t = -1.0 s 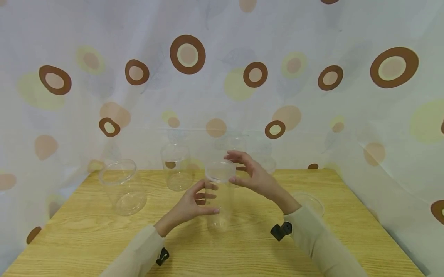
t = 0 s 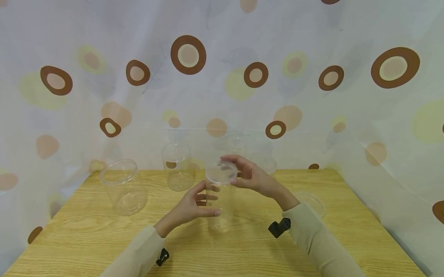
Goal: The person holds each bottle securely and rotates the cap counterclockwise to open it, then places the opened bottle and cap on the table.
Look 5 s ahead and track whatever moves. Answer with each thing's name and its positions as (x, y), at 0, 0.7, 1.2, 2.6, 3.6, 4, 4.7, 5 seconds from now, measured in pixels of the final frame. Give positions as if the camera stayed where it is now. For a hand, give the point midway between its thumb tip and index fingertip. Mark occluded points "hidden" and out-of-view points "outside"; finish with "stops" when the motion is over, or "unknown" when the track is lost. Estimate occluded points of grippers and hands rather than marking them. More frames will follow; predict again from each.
narrow clear plastic jar: (221, 202) (220, 201) (221, 203) (204, 179) (207, 167) stops
small clear screw lid: (222, 172) (221, 171) (223, 172) (255, 177) (269, 200) (271, 206) (274, 210) (274, 212)
left hand: (224, 195) (223, 192) (225, 195) (210, 174) (213, 165) stops
right hand: (230, 168) (229, 168) (231, 168) (260, 172) (270, 195) (270, 201) (270, 207) (270, 209)

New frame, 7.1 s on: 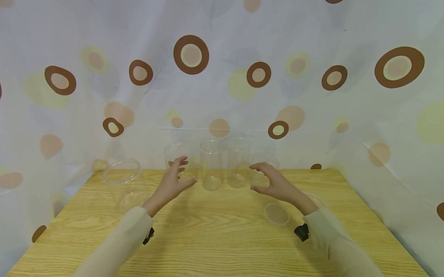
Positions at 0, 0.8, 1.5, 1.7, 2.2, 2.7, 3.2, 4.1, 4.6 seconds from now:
wide clear plastic jar: (181, 168) (181, 168) (181, 168) (181, 168) (180, 170) (180, 171) (180, 172) (184, 182) (200, 190)
wide clear screw lid: (180, 151) (180, 151) (180, 151) (180, 151) (179, 152) (178, 153) (179, 153) (182, 159) (199, 165)
left hand: (198, 166) (181, 171) (176, 166) (177, 165) (181, 164) (182, 165) (182, 166) (185, 174) (200, 180)
right hand: (253, 176) (220, 167) (201, 163) (198, 162) (195, 158) (196, 155) (195, 154) (197, 158) (210, 162)

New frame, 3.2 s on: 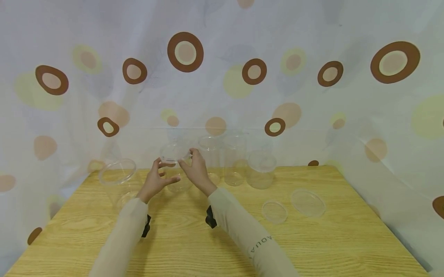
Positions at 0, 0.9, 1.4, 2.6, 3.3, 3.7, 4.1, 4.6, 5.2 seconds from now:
wide clear plastic jar: (176, 172) (181, 181) (196, 189) (220, 198) (223, 200) stops
wide clear screw lid: (175, 152) (178, 158) (196, 164) (222, 169) (224, 170) (224, 173) (225, 172) (223, 169) (224, 172)
left hand: (179, 166) (181, 173) (196, 179) (222, 185) stops
right hand: (191, 153) (193, 157) (207, 161) (230, 166) (231, 167) (231, 169) stops

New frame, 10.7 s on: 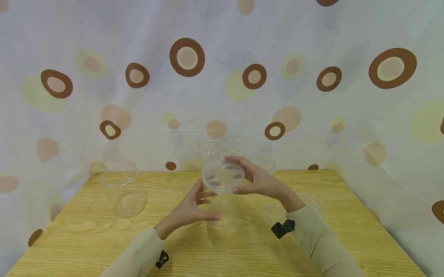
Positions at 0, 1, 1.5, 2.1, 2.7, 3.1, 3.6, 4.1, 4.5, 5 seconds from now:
wide clear plastic jar: (222, 206) (220, 203) (221, 206) (220, 203) (222, 208) (220, 204) (221, 206) (222, 207) (210, 203) (187, 190)
wide clear screw lid: (223, 176) (220, 173) (222, 176) (221, 173) (223, 178) (221, 172) (222, 175) (226, 169) (236, 164) (244, 172)
left hand: (221, 191) (220, 189) (220, 191) (220, 189) (221, 193) (221, 189) (221, 191) (221, 193) (210, 191) (190, 180)
right hand: (234, 172) (232, 170) (235, 170) (232, 170) (236, 172) (234, 171) (232, 170) (237, 165) (246, 160) (253, 167)

